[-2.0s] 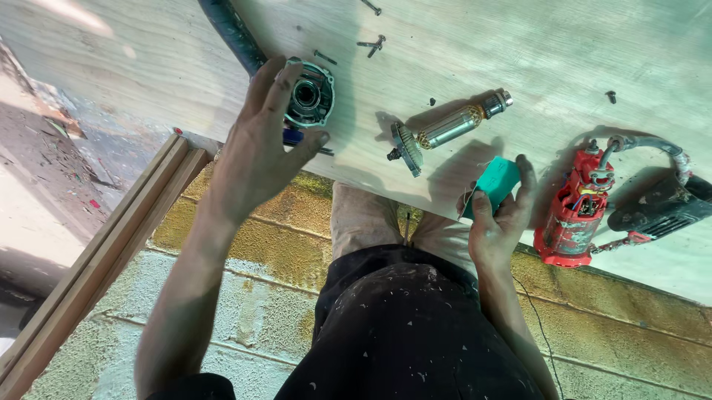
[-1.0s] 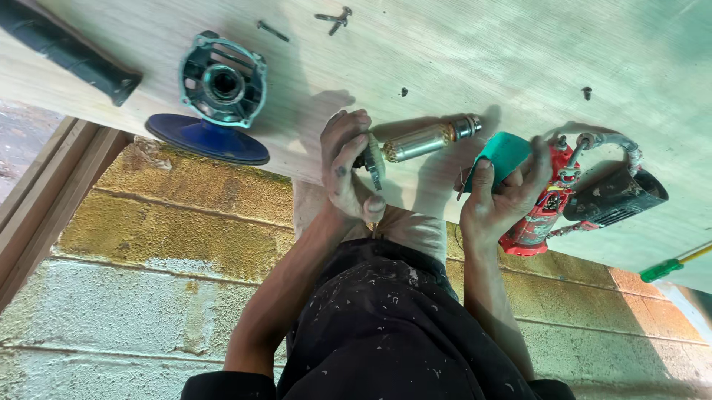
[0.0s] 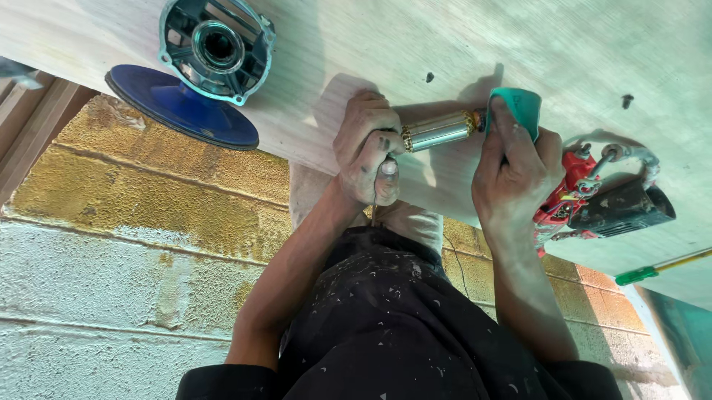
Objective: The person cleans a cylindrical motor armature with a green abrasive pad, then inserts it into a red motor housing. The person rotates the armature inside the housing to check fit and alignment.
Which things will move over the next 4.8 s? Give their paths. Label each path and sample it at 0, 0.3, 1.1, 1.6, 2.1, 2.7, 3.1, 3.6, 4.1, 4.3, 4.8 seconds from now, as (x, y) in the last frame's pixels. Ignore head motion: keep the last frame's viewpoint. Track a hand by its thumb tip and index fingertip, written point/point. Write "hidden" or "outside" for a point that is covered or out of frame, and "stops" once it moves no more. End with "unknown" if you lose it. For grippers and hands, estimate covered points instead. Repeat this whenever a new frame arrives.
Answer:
cylindrical motor armature: (436, 132) (436, 132) (437, 127) (439, 142) (435, 142) (435, 136) (439, 138) (438, 147) (435, 149) (437, 148) (440, 141)
large green-backed sandpaper piece: (515, 112) (515, 110) (522, 121) (511, 138) (510, 125) (511, 141) (503, 150) (503, 145) (507, 126) (501, 148) (501, 156)
left hand: (393, 154)/(398, 145) (392, 153)/(396, 145) (393, 149)/(395, 146) (405, 178)/(399, 158) (405, 178)/(398, 159) (399, 149)/(396, 125) (413, 144)/(397, 142) (414, 166)/(394, 163) (415, 185)/(395, 167) (415, 174)/(397, 164) (415, 170)/(398, 145)
right hand: (498, 137)/(500, 114) (501, 134)/(503, 111) (505, 126)/(504, 105) (500, 136)/(499, 114) (494, 143)/(494, 125) (496, 151)/(497, 133) (489, 155)/(495, 133) (492, 156)/(494, 136) (494, 148)/(495, 130) (494, 151)/(496, 131) (488, 149)/(497, 131)

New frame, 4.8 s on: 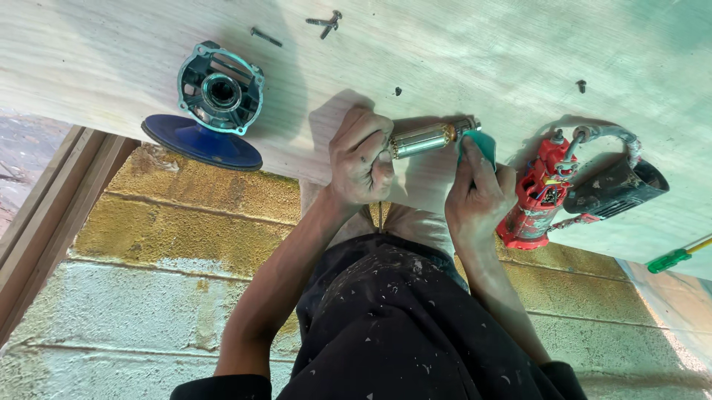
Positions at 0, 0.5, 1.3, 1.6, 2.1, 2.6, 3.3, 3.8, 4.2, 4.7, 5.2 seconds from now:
large green-backed sandpaper piece: (478, 148) (477, 124) (475, 134) (474, 124) (471, 129) (469, 104) (474, 129) (474, 145) (473, 157) (488, 116) (472, 159)
left hand: (392, 163)/(383, 148) (390, 160)/(383, 143) (391, 145)/(383, 150) (395, 154)/(384, 157) (397, 154)/(380, 158) (393, 168)/(385, 161) (404, 183)/(390, 171) (399, 164)/(391, 143) (398, 166)/(389, 161) (407, 171)/(389, 164) (403, 166)/(391, 157)
right hand: (467, 144)/(471, 126) (466, 146)/(465, 127) (471, 144)/(479, 132) (471, 128)/(486, 114) (473, 133)/(488, 117) (472, 131)/(483, 112) (478, 140)/(488, 122) (472, 149)/(485, 135) (475, 155)/(491, 140) (479, 143)/(496, 125) (481, 152)/(492, 137)

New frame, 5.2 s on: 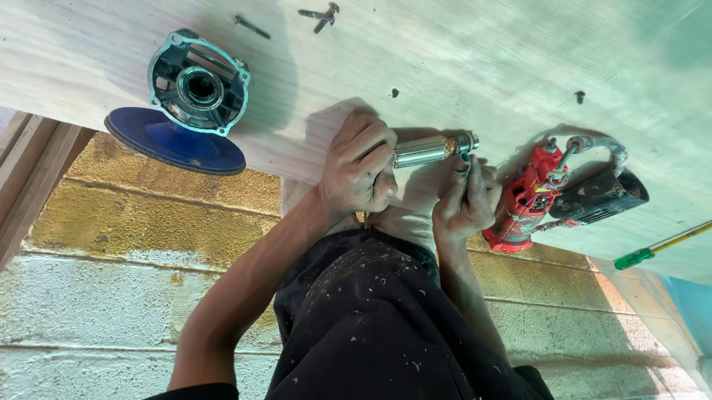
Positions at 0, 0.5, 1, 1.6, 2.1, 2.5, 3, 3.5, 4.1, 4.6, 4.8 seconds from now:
cylindrical motor armature: (418, 151) (429, 144) (440, 133) (426, 139) (426, 139) (426, 139) (426, 139) (427, 130) (427, 109) (427, 118) (428, 108)
large green-backed sandpaper piece: (464, 166) (492, 115) (487, 181) (453, 211) (442, 270) (447, 304) (427, 85) (353, 72) stops
small green-backed sandpaper piece: hidden hidden hidden hidden hidden hidden (522, 237) (485, 128) (482, 135) (477, 126) (475, 133)
left hand: (396, 174)/(383, 163) (406, 162)/(395, 155) (435, 168)/(436, 119) (467, 222)/(471, 205) (450, 298)/(454, 286) (474, 336)/(469, 324) (445, 134)/(450, 96) (407, 183)/(353, 153) (400, 150)/(359, 118) (409, 188)/(353, 140) (402, 177)/(368, 114)
right hand: (473, 158)/(485, 145) (487, 134)/(508, 118) (523, 175)/(546, 143) (465, 220)/(483, 199) (467, 306)/(471, 292) (485, 363)/(491, 369) (535, 233)/(532, 224) (493, 119)/(495, 103) (487, 144)/(481, 117) (483, 135)/(483, 102) (482, 140)/(475, 110)

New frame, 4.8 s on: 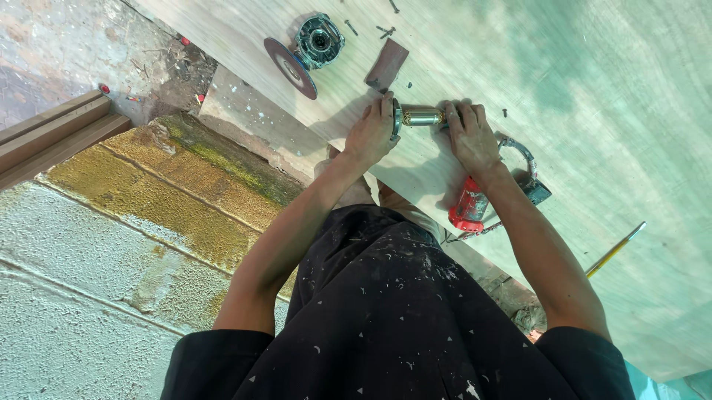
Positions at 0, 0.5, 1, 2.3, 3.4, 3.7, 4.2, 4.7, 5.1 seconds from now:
cylindrical motor armature: (419, 117) (419, 110) (422, 107) (427, 101) (390, 232) (388, 248) (376, 272) (391, 162) (389, 137)
small green-backed sandpaper piece: (447, 119) (449, 114) (461, 108) (471, 140) (487, 252) (473, 306) (415, 312) (443, 174) (418, 124)
left hand: (400, 142)/(390, 91) (410, 134)/(387, 101) (405, 127)/(394, 85) (430, 99)/(415, 61) (399, 312)/(417, 259) (389, 336)/(398, 281) (359, 365)/(364, 311) (365, 208)/(353, 196) (377, 157)/(368, 161)
right hand: (450, 126)/(448, 102) (451, 121)/(450, 95) (463, 102)/(457, 98) (472, 135)/(474, 134) (490, 274)/(497, 238) (475, 342)/(469, 292) (404, 347)/(420, 321) (429, 171)/(440, 159) (417, 130)/(418, 123)

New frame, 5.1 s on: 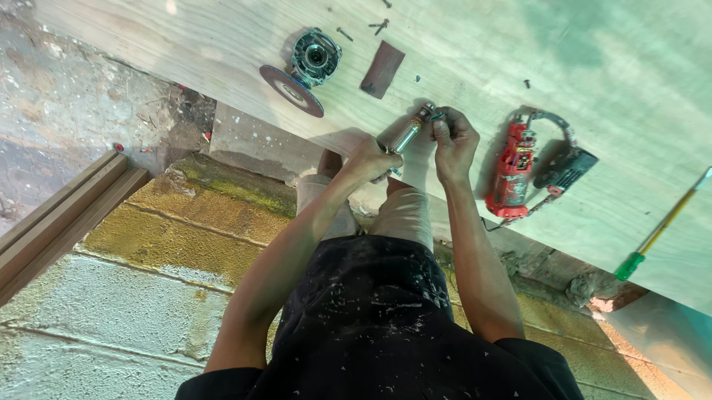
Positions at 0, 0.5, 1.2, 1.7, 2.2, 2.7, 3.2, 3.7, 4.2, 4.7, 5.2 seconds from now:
cylindrical motor armature: (407, 136) (409, 149) (410, 155) (398, 134) stops
large green-backed sandpaper piece: (382, 69) (382, 69) (382, 69) (382, 69) (382, 69) (382, 69) (400, 109) (415, 127) (440, 122) (434, 124) (433, 111)
small green-backed sandpaper piece: (437, 116) (433, 125) (437, 127) (434, 121) (436, 124) (441, 86) (446, 40) stops
left hand: (401, 160)/(392, 166) (397, 161)/(383, 149) (398, 165)/(383, 153) (377, 140)/(360, 124) (381, 138)/(374, 129) (382, 136)/(375, 129) (388, 122)/(368, 89) (412, 129)/(403, 103) (383, 131)/(375, 121) stops
right hand: (438, 122)/(438, 115) (431, 119)/(436, 116) (435, 121)/(438, 121) (430, 118)/(433, 115) (434, 117)/(438, 116) (433, 90)/(443, 83) (402, 109)/(400, 97) (412, 142)/(423, 120) (438, 127)/(444, 115) (434, 120)/(441, 106) (429, 121)/(438, 109)

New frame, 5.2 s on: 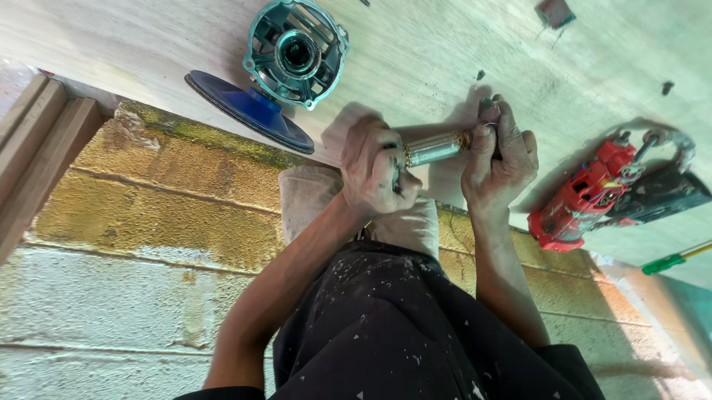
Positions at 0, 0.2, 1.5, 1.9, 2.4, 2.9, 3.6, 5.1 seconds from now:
large green-backed sandpaper piece: (488, 112) (479, 135) (478, 106) (477, 145) (498, 124) (485, 132) (481, 138) (496, 118)
right hand: (482, 136)/(499, 116) (484, 143)/(499, 118) (479, 132)/(487, 109) (484, 149)/(486, 126) (504, 139)/(507, 112) (488, 138)/(496, 114) (486, 143)/(497, 118) (494, 133)/(506, 112)

